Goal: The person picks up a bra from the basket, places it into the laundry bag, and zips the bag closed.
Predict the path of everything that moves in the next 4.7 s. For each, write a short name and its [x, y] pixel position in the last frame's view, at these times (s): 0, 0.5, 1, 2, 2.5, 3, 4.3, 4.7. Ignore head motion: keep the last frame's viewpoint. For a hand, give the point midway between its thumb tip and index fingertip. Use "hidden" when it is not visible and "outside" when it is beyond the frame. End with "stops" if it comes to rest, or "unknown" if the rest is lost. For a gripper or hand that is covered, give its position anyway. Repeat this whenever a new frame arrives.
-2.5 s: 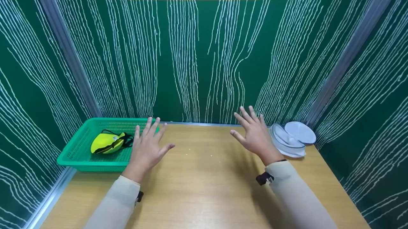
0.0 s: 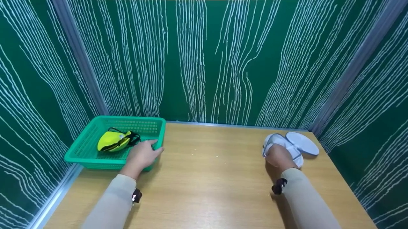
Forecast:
white mesh laundry bag: hidden [275, 147] [264, 147] [247, 149] [242, 149] [236, 149] [227, 153] [228, 153]
left hand: [168, 142] [168, 142] [168, 143] [168, 143] [168, 143] [168, 143] [135, 143] [131, 139]

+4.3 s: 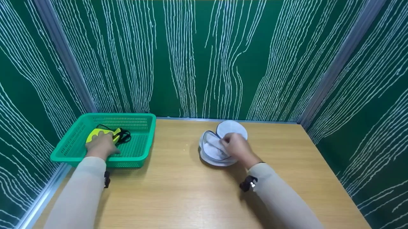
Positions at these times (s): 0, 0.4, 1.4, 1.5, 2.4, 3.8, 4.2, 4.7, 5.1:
white mesh laundry bag: [219, 146] [220, 147] [216, 147] [216, 147] [211, 149] [211, 153] [211, 152] [209, 152] [207, 152]
yellow bra with black straps: [106, 135] [106, 135] [111, 135] [112, 133] [144, 106] [203, 144] stops
left hand: [125, 141] [121, 136] [114, 141] [115, 137] [147, 104] [214, 156] [216, 155] [202, 142] [194, 143]
right hand: [229, 142] [247, 142] [238, 146] [238, 146] [232, 146] [229, 140] [232, 135] [232, 140] [219, 139]

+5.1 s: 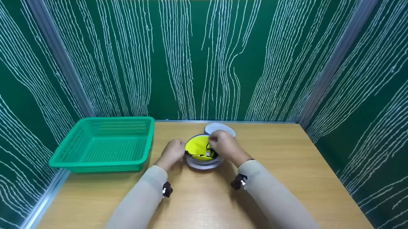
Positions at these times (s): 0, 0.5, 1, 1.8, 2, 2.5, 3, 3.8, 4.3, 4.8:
left hand: [193, 145] [198, 150] [199, 146] [203, 140] [203, 142] [201, 144] [199, 144] [196, 138] [193, 138] [189, 137]
right hand: [217, 140] [203, 155] [205, 156] [210, 152] [209, 150] [238, 129] [239, 135] [234, 129] [232, 125] [229, 134]

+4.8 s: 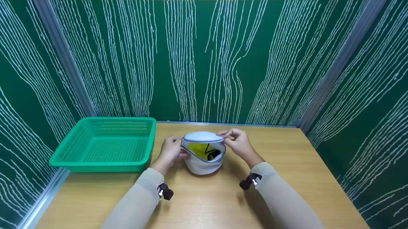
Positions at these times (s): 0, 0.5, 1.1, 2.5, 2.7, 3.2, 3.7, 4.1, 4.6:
white mesh laundry bag: [203, 154] [204, 152] [202, 154] [199, 159] [198, 159] [198, 159] [195, 156] [196, 154] [200, 160]
left hand: [191, 139] [194, 137] [196, 140] [204, 135] [203, 135] [203, 138] [192, 137] [189, 133] [203, 136]
right hand: [231, 137] [230, 149] [225, 140] [216, 136] stops

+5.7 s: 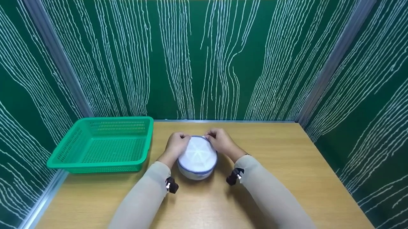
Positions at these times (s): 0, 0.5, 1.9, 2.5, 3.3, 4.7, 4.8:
left hand: [198, 136] [193, 137] [199, 135] [196, 136] [189, 136] [197, 133] [196, 133]

